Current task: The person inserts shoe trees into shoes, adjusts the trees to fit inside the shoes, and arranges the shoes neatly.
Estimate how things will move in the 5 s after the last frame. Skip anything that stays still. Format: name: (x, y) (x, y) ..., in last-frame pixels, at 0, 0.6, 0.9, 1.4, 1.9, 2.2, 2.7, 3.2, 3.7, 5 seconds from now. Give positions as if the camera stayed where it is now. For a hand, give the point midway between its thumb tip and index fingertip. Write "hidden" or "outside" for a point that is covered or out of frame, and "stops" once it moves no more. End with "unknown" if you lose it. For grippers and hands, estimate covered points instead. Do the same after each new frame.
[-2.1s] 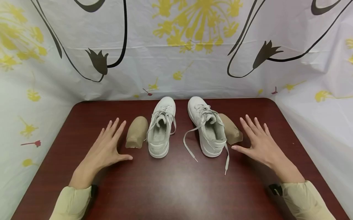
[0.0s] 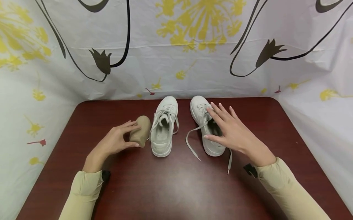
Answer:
tan cardboard shoe tree: (141, 131) (141, 131) (141, 132) (141, 131) (140, 130) (141, 129) (139, 129) (138, 130) (137, 131) (146, 137)
right hand: (209, 122) (195, 122) (191, 121) (186, 121) (184, 121) (180, 122) (176, 122) (172, 123) stops

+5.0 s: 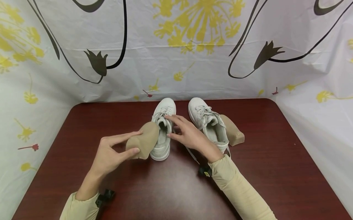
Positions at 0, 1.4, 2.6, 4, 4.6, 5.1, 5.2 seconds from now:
tan cardboard shoe tree: (144, 141) (154, 143) (159, 145) (161, 139) stops
left hand: (142, 141) (153, 143) (164, 145) (166, 137) stops

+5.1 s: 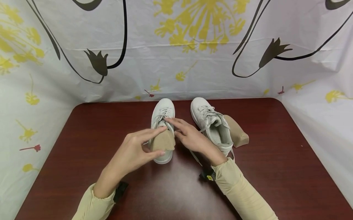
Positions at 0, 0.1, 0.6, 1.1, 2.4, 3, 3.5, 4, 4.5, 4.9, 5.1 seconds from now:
left hand: (168, 141) (168, 140) (167, 137) (167, 137) (166, 136) (165, 134) stops

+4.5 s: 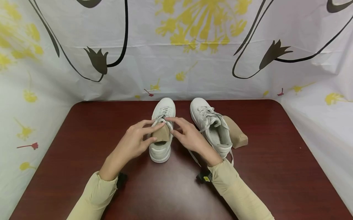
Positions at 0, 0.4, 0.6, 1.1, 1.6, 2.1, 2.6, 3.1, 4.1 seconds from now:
left hand: (164, 132) (163, 133) (163, 132) (163, 131) (164, 130) (164, 130) (164, 128) (161, 132) (155, 128)

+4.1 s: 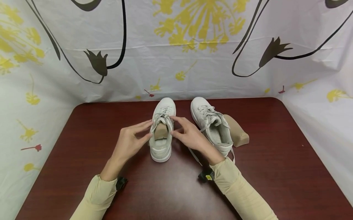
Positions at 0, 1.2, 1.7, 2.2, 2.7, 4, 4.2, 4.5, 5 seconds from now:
tan cardboard shoe tree: (161, 131) (161, 131) (157, 130) (148, 129) (142, 127) (123, 129) (120, 130) (117, 129) (113, 129)
white sneaker: (163, 128) (163, 129) (158, 129) (150, 127) (144, 125) (126, 126) (123, 127) (120, 127) (117, 126)
left hand: (156, 128) (156, 126) (151, 125) (142, 123) (135, 121) (115, 124) (113, 125) (111, 124) (106, 123)
right hand: (173, 124) (173, 125) (169, 124) (159, 122) (154, 120) (133, 122) (130, 123) (128, 122) (123, 122)

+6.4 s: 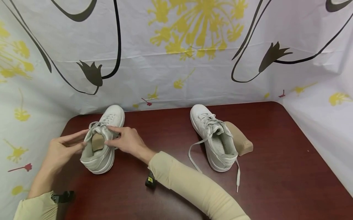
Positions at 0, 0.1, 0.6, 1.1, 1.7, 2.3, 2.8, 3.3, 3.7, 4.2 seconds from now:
left hand: (91, 137) (90, 137) (88, 138) (87, 138) (86, 135) (84, 128) (95, 130) (110, 132) (126, 135) (139, 137)
right hand: (108, 134) (108, 135) (106, 136) (104, 137) (108, 136) (115, 138) (123, 140) (132, 141) (143, 142) (151, 143)

